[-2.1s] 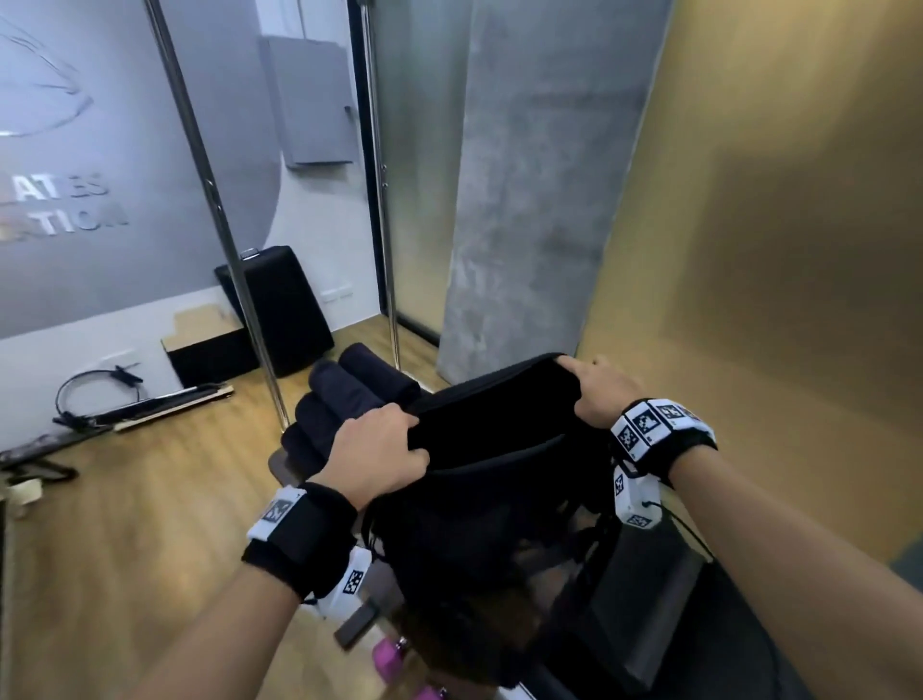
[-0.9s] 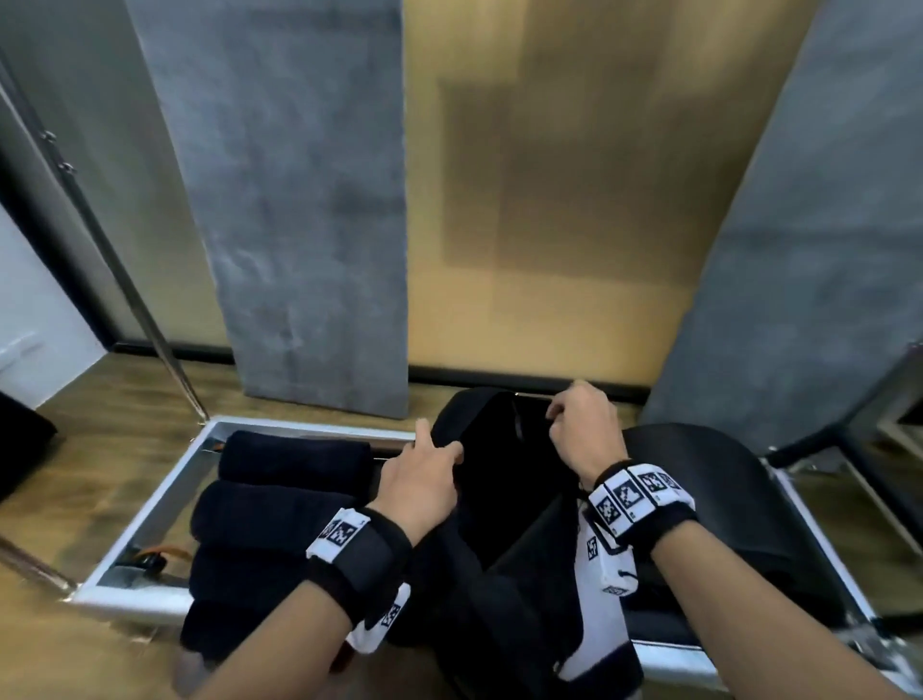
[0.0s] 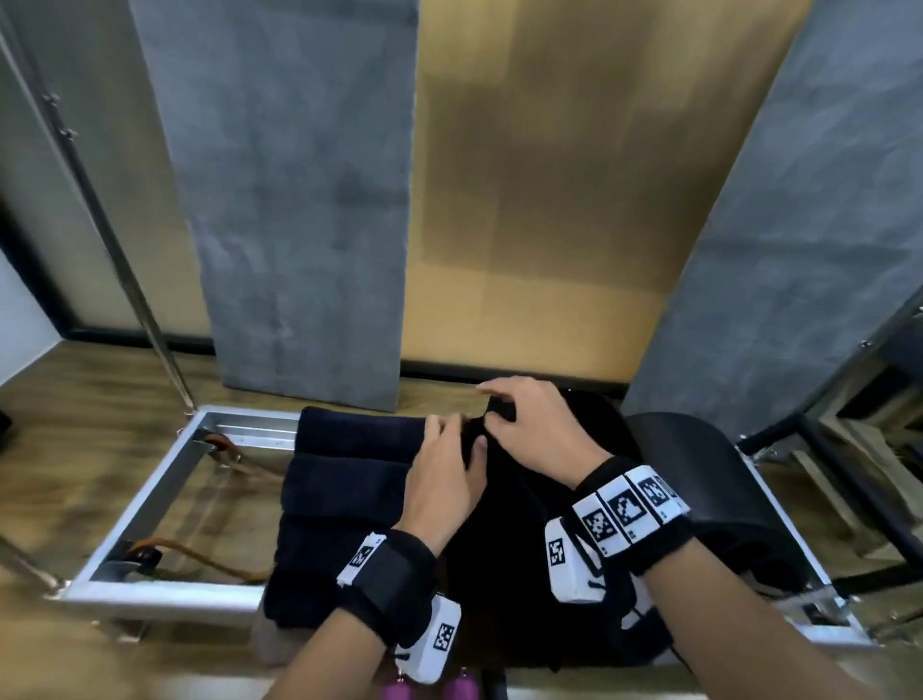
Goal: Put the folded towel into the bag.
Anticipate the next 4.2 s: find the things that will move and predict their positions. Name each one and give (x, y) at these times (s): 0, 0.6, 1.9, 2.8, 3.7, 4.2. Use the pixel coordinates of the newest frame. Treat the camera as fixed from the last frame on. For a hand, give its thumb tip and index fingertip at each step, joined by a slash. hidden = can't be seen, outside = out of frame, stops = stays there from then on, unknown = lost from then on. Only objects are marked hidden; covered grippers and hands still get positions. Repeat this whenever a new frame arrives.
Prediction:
black duffel bag: (541, 534) (541, 534) (578, 528) (538, 490) (519, 494) (519, 494)
rolled navy towel: (346, 488) (335, 486) (582, 447) hidden hidden hidden
rolled navy towel: (361, 436) (361, 436) (361, 436) (361, 436) (351, 437) (377, 388)
left hand: (481, 438)/(474, 433) (334, 501)/(342, 516) (543, 448)/(525, 451) (503, 481)/(495, 427) (367, 458)/(368, 470) (389, 378)/(407, 385)
right hand: (491, 418)/(476, 391) (369, 511)/(365, 465) (578, 409)/(559, 406) (503, 472)/(497, 445) (390, 465)/(387, 430) (382, 393)/(416, 388)

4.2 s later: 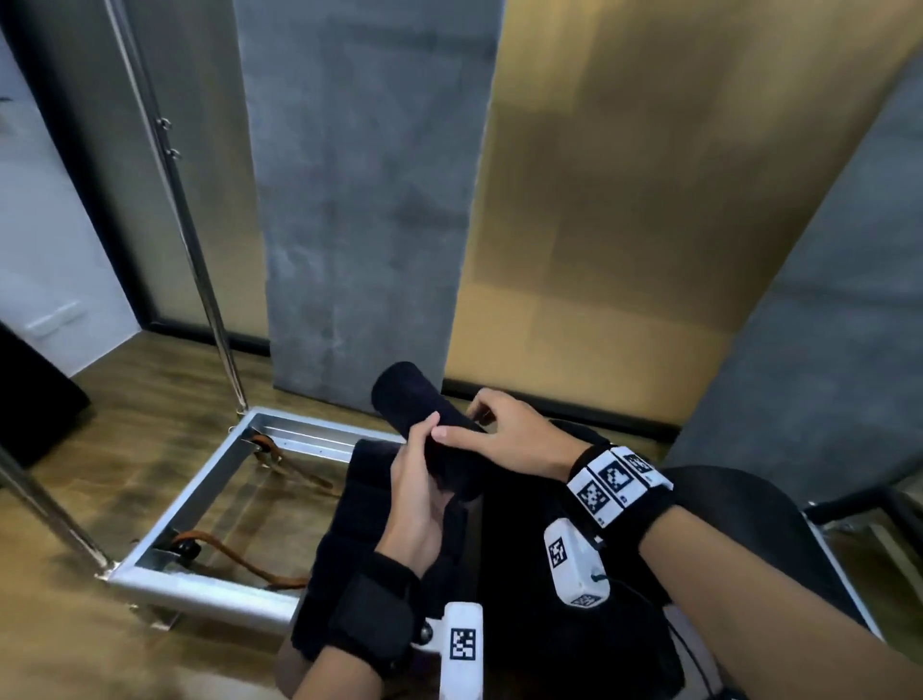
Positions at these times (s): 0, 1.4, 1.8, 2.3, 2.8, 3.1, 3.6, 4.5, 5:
black duffel bag: (570, 577) (595, 581) (588, 573) (580, 582) (580, 582) (580, 582) (580, 582) (580, 582) (600, 581)
rolled navy towel: (353, 560) (353, 560) (353, 560) (353, 560) (363, 569) (357, 578) (424, 486) (603, 454) (587, 492)
left hand: (442, 418)/(458, 424) (550, 538)/(552, 481) (549, 547)/(550, 482) (523, 496)/(511, 482) (364, 574)/(382, 628) (371, 563)/(387, 585) (440, 470)/(454, 468) (591, 425)/(591, 450) (554, 514)/(561, 457)
right hand: (435, 435)/(468, 430) (583, 521)/(604, 475) (561, 518)/(583, 485) (524, 416)/(524, 431) (391, 616)/(409, 560) (378, 610)/(404, 580) (425, 522)/(442, 448) (612, 466)/(609, 411) (581, 495)/(578, 460)

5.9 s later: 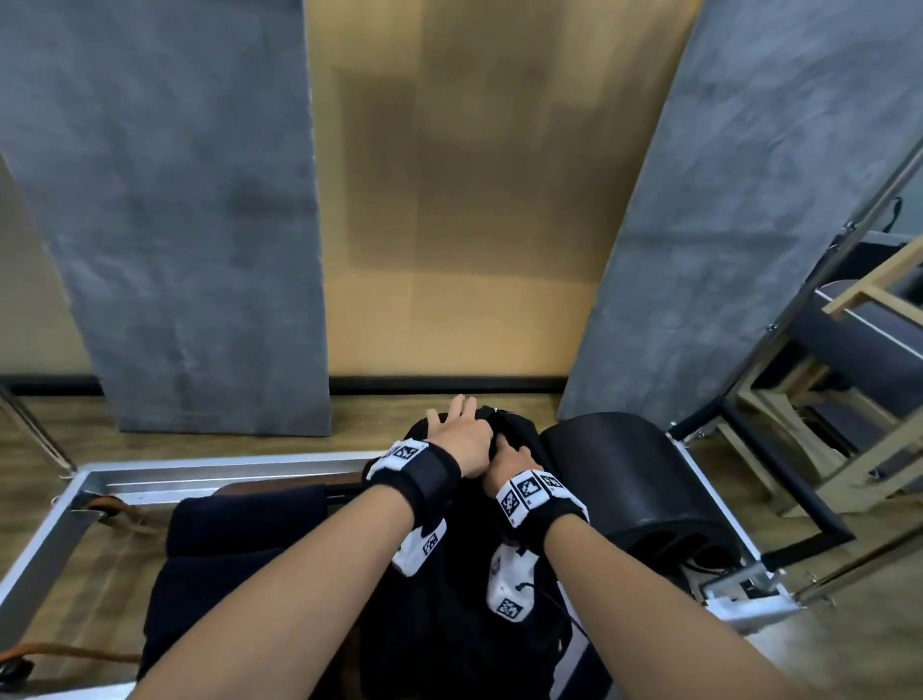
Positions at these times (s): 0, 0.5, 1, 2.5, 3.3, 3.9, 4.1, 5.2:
black duffel bag: (469, 570) (462, 553) (471, 558) (474, 610) (474, 610) (474, 610) (474, 610) (485, 584)
rolled navy towel: (224, 589) (224, 589) (224, 589) (224, 589) (205, 582) (438, 476) (472, 470) (489, 575)
left hand: (469, 451)/(481, 449) (453, 431)/(476, 424) (448, 478)/(471, 414) (334, 562)/(337, 560) (220, 555)/(248, 551) (459, 456)/(430, 422) (505, 489)/(482, 462) (465, 586)/(466, 564)
right hand: (484, 470)/(498, 434) (492, 467)/(498, 434) (517, 503)/(537, 457) (372, 478)/(367, 480) (243, 632)/(276, 568) (474, 521)/(455, 469) (509, 509)/(494, 475) (527, 574)/(535, 528)

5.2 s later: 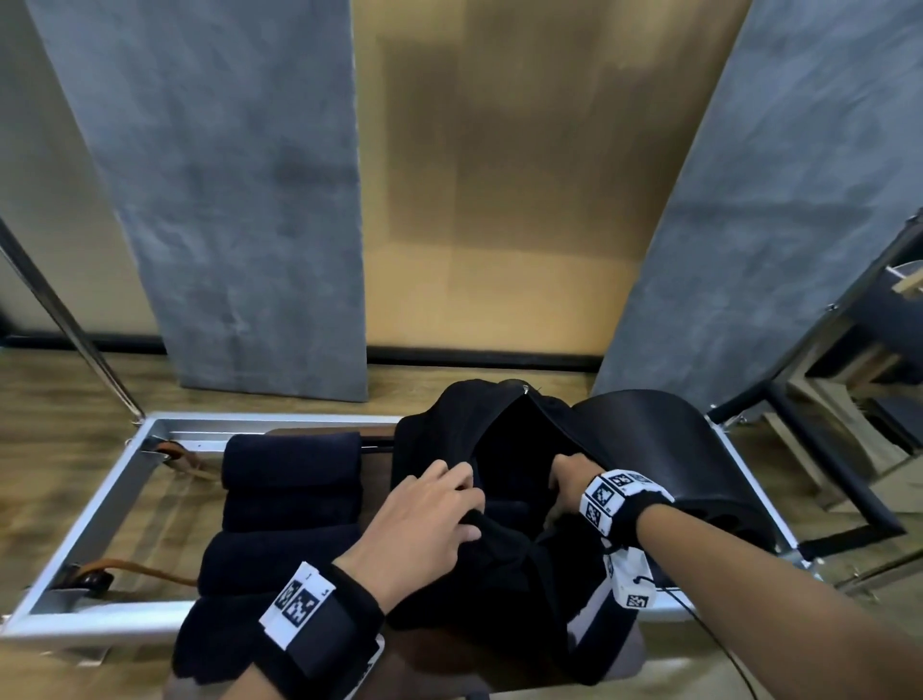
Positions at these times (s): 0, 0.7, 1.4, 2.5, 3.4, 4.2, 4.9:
black duffel bag: (505, 527) (487, 533) (487, 533) (487, 533) (516, 531) (472, 547) (472, 547)
rolled navy towel: (291, 462) (291, 462) (286, 462) (472, 408) (528, 528) hidden hidden
rolled navy towel: (231, 638) (231, 638) (231, 638) (231, 638) (231, 638) (231, 638) (251, 656)
left hand: (484, 524)/(486, 505) (267, 582)/(289, 618) (245, 603)/(278, 649) (497, 408)/(477, 388) (505, 513)/(482, 505) (453, 515)/(448, 481) (261, 644)/(272, 653)
right hand: (546, 526)/(557, 485) (298, 594)/(313, 556) (319, 484)/(322, 427) (506, 454)/(488, 430) (554, 549)/(538, 534) (479, 460)/(497, 448) (282, 643)/(306, 608)

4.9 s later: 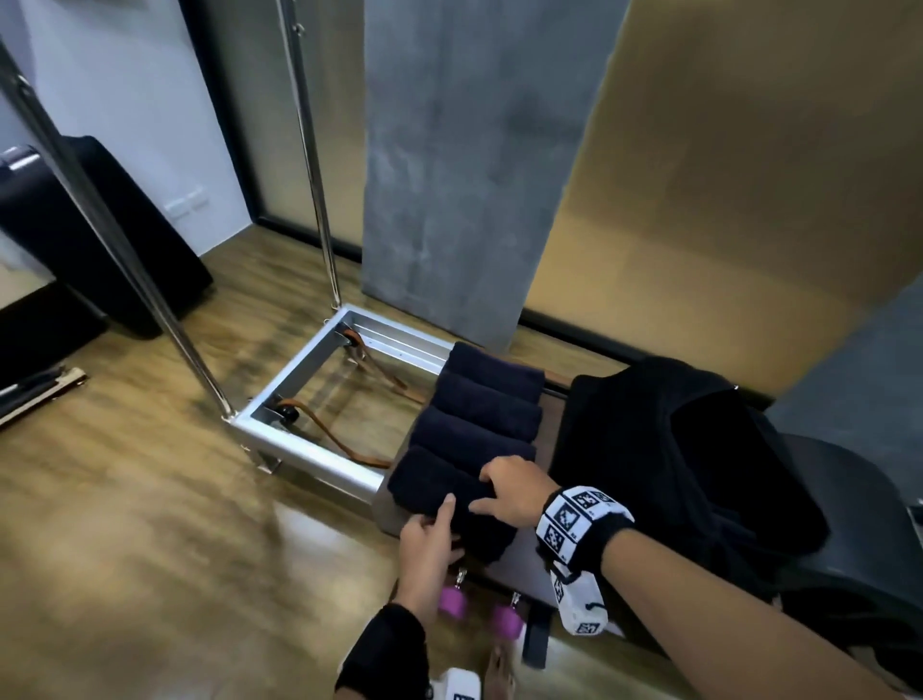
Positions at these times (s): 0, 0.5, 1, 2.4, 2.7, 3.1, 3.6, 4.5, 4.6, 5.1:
black duffel bag: (678, 483) (678, 483) (678, 483) (706, 483) (673, 494) (673, 494) (673, 494) (673, 494) (673, 494) (697, 491)
rolled navy towel: (450, 502) (454, 487) (706, 387) hidden hidden hidden hidden hidden hidden hidden
rolled navy towel: (469, 443) (469, 443) (469, 443) (469, 443) (469, 443) (469, 443) (461, 476) (647, 394) (715, 390) (756, 431)
left hand: (451, 499)/(450, 511) (478, 459)/(464, 461) (732, 389)/(702, 369) (707, 433)/(717, 399) (641, 382)/(640, 370) (466, 442)/(465, 474) (456, 466)/(444, 482) (661, 372)/(670, 379) (722, 362)/(721, 376) (691, 437)/(698, 412)
right hand: (468, 506)/(486, 490) (485, 483)/(488, 460) (681, 431)/(689, 360) (685, 405)/(697, 414) (710, 352)/(715, 377) (512, 441)/(514, 434) (462, 496)/(491, 488) (656, 382)/(648, 367) (720, 377)/(706, 367) (752, 445)/(788, 449)

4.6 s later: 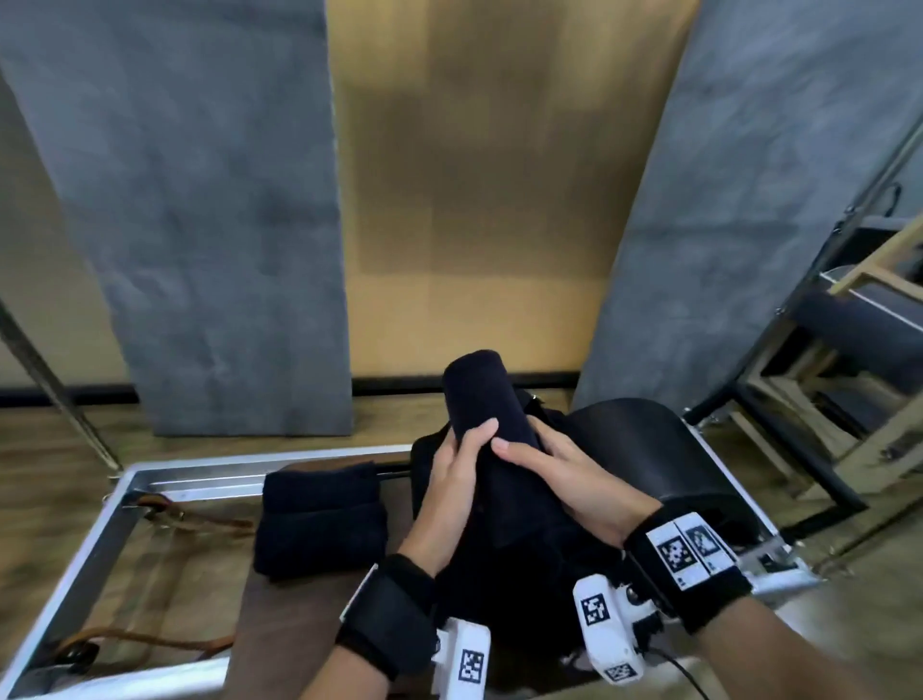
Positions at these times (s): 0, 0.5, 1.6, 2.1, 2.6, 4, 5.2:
black duffel bag: (519, 563) (533, 523) (554, 485) (562, 487) (514, 500) (514, 500) (554, 500)
rolled navy towel: (498, 445) (555, 441) hidden hidden hidden hidden hidden
rolled navy towel: (320, 540) (320, 540) (320, 540) (320, 540) (320, 540) (457, 413) (555, 497)
left hand: (492, 419)/(502, 423) (512, 473)/(510, 446) (509, 453)/(518, 390) (517, 486)/(523, 423) (390, 494)/(396, 497) (470, 403)/(468, 395) (551, 498)/(547, 492)
right hand: (492, 438)/(485, 425) (556, 455)/(583, 442) (551, 434)/(556, 400) (532, 442)/(550, 403) (418, 446)/(426, 450) (481, 445)/(467, 446) (580, 491)/(588, 476)

